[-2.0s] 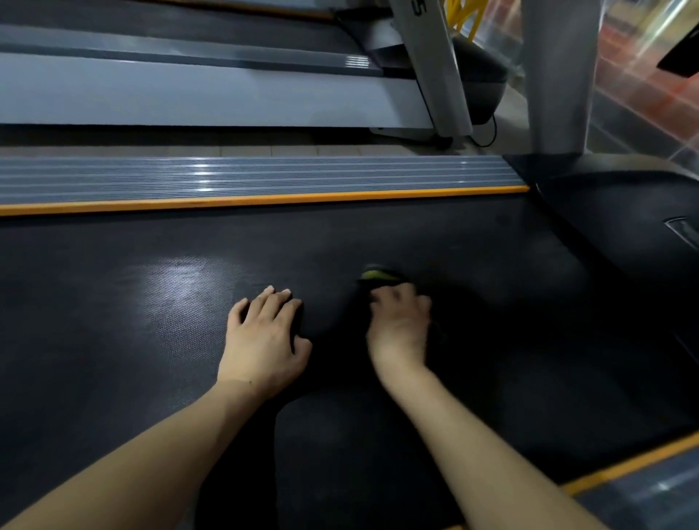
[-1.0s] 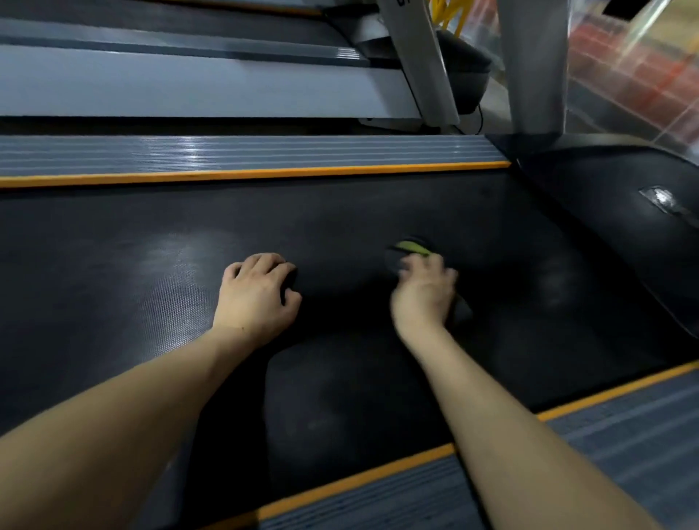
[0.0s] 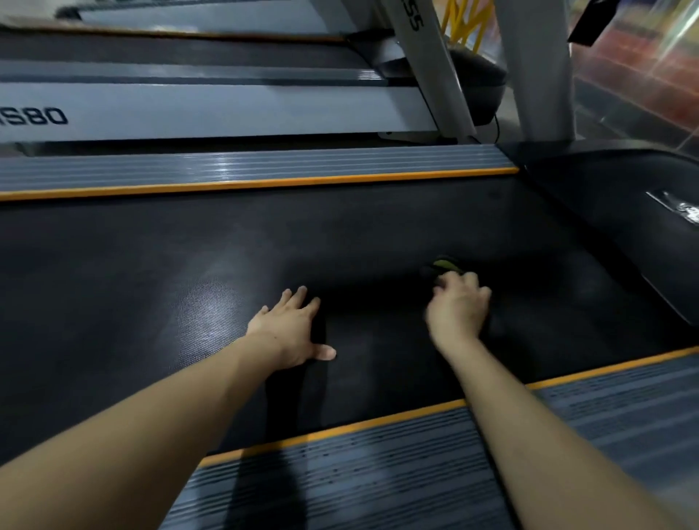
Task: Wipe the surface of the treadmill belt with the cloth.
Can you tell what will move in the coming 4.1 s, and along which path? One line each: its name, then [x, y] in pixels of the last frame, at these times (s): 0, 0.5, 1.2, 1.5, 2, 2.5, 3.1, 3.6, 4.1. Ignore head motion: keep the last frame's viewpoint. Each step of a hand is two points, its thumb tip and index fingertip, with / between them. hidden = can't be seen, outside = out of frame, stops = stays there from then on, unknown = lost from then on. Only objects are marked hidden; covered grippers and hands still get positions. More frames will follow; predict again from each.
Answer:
dark gray and green cloth: [450, 280] [474, 293] [367, 320] [466, 307] [451, 320] [465, 330] [450, 329] [489, 322] [471, 325]
left hand: [335, 351]/[317, 292] [335, 348]/[317, 291] [334, 347]/[315, 291] [327, 343]/[313, 304] [292, 377]/[289, 355] [290, 386]/[290, 361] stops
right hand: [441, 290]/[441, 286] [464, 304]/[465, 296] [362, 332]/[360, 324] [467, 316]/[466, 310] [447, 330]/[448, 322] [459, 341]/[463, 335] [446, 338]/[448, 334] [487, 331]/[487, 329] [468, 336]/[465, 332]

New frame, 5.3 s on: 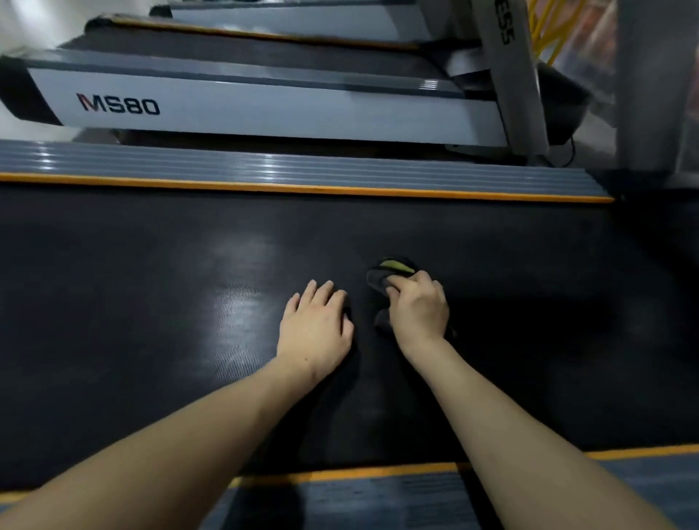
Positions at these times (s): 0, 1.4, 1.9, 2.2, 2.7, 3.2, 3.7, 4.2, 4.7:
dark gray and green cloth: [399, 286] [290, 208] [315, 205] [326, 206] [296, 208] [279, 209] [286, 214] [301, 216] [316, 221]
left hand: [344, 315]/[343, 295] [231, 234]/[241, 229] stops
right hand: [394, 287]/[391, 284] [282, 210]/[281, 211] [307, 210]/[303, 207] [324, 210]/[321, 207] [296, 217]/[293, 213] [267, 217]/[267, 215] [280, 220]/[277, 218] [292, 221]/[290, 221] [309, 226]/[306, 222]

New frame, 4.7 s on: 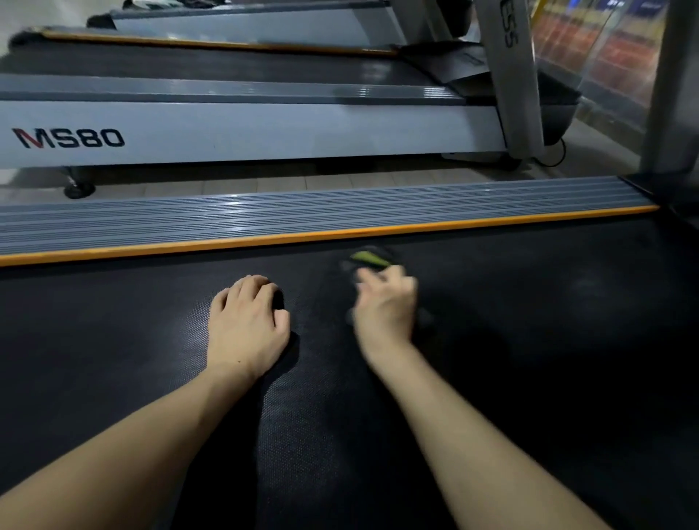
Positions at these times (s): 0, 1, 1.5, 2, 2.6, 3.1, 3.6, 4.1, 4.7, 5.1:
dark gray and green cloth: [376, 279] [407, 290] [449, 291] [460, 297] [441, 303] [468, 307] [480, 318] [418, 329] [318, 289] [304, 357]
left hand: [274, 311]/[274, 301] [244, 364]/[254, 339] [245, 365]/[254, 339] [244, 366]/[251, 342] [243, 365]/[250, 338] stops
right hand: [368, 286]/[362, 280] [396, 295]/[393, 284] [438, 302]/[432, 291] [457, 306]/[456, 295] [432, 315]/[431, 304] [462, 318]/[462, 306] [474, 330]/[470, 315] [416, 343]/[411, 329] [311, 289]/[308, 284] [307, 367]/[298, 362]

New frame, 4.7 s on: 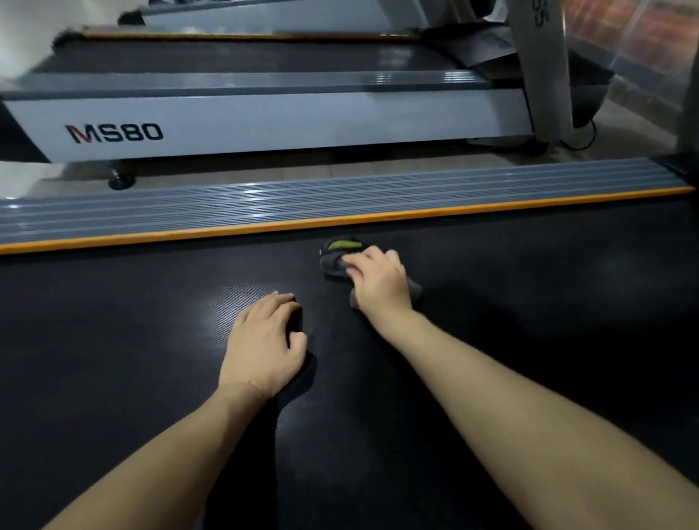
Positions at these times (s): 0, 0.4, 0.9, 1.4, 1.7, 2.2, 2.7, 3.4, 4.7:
dark gray and green cloth: [356, 268] [347, 327] [358, 366] [384, 317] [392, 238] [418, 272] [458, 320] [489, 298] [449, 315]
left hand: [293, 334]/[296, 314] [291, 333]/[293, 311] [291, 332]/[293, 309] [293, 332]/[299, 312] [296, 332]/[298, 313] [295, 332]/[297, 313] [294, 333]/[296, 313] [295, 332]/[296, 314] [331, 441]/[300, 384]
right hand: [350, 267]/[346, 264] [351, 336]/[341, 332] [360, 377]/[351, 372] [388, 323]/[382, 319] [395, 242]/[391, 239] [422, 275]/[419, 271] [467, 331]/[462, 323] [489, 303]/[486, 295] [435, 328]/[434, 315]

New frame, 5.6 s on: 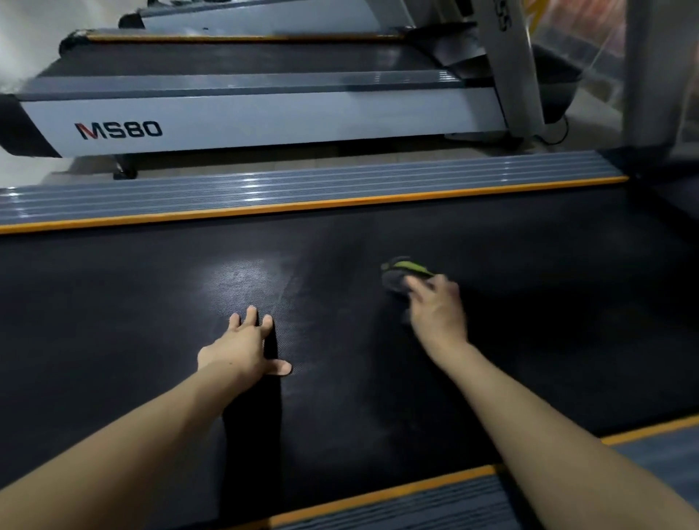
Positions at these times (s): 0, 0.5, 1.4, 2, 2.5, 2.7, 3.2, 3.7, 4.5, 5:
dark gray and green cloth: [413, 284] [375, 307] [373, 303] [349, 317] [362, 357] [333, 330] [305, 230] [311, 389] [428, 350] [458, 343]
left hand: [293, 367]/[272, 318] [292, 366]/[270, 314] [293, 366]/[271, 313] [293, 366]/[271, 313] [263, 353]/[260, 332] [250, 328]/[251, 309] [247, 329]/[249, 313] [235, 352]/[244, 340] [232, 453]/[239, 425] [236, 460]/[245, 428]
right hand: [417, 297]/[410, 288] [380, 319]/[375, 304] [365, 322]/[362, 307] [344, 332]/[339, 325] [358, 372]/[350, 362] [333, 337]/[326, 330] [299, 226]/[295, 223] [314, 403]/[301, 394] [427, 362]/[424, 348] [452, 356]/[448, 344]

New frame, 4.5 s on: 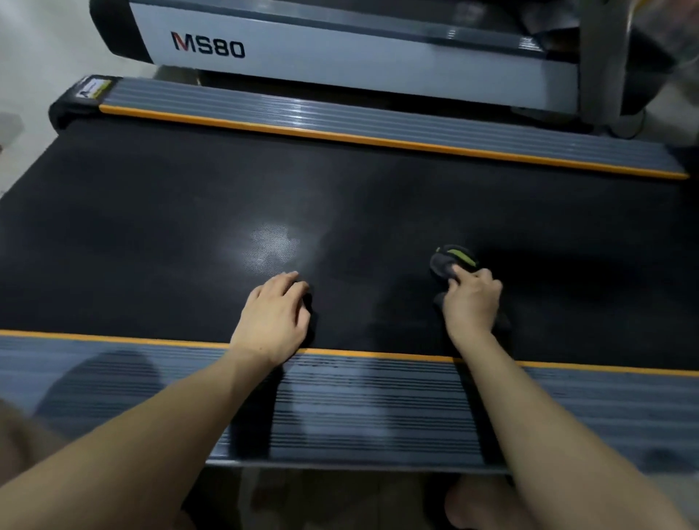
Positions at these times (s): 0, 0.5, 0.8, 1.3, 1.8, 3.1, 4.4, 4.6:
dark gray and green cloth: [460, 273] [487, 274] [369, 278] [375, 288] [420, 295] [336, 303] [322, 317] [314, 291]
left hand: [298, 306]/[304, 291] [302, 309]/[307, 294] [300, 311]/[304, 294] [300, 311]/[304, 291] [300, 311]/[301, 289] [293, 310]/[296, 290] [260, 306]/[260, 284] [261, 306]/[261, 284]
right hand: [458, 282]/[457, 272] [479, 283]/[477, 274] [362, 294]/[355, 282] [372, 302]/[369, 292] [410, 309]/[414, 296] [341, 319]/[335, 305] [329, 333]/[319, 330] [326, 287]/[316, 281]

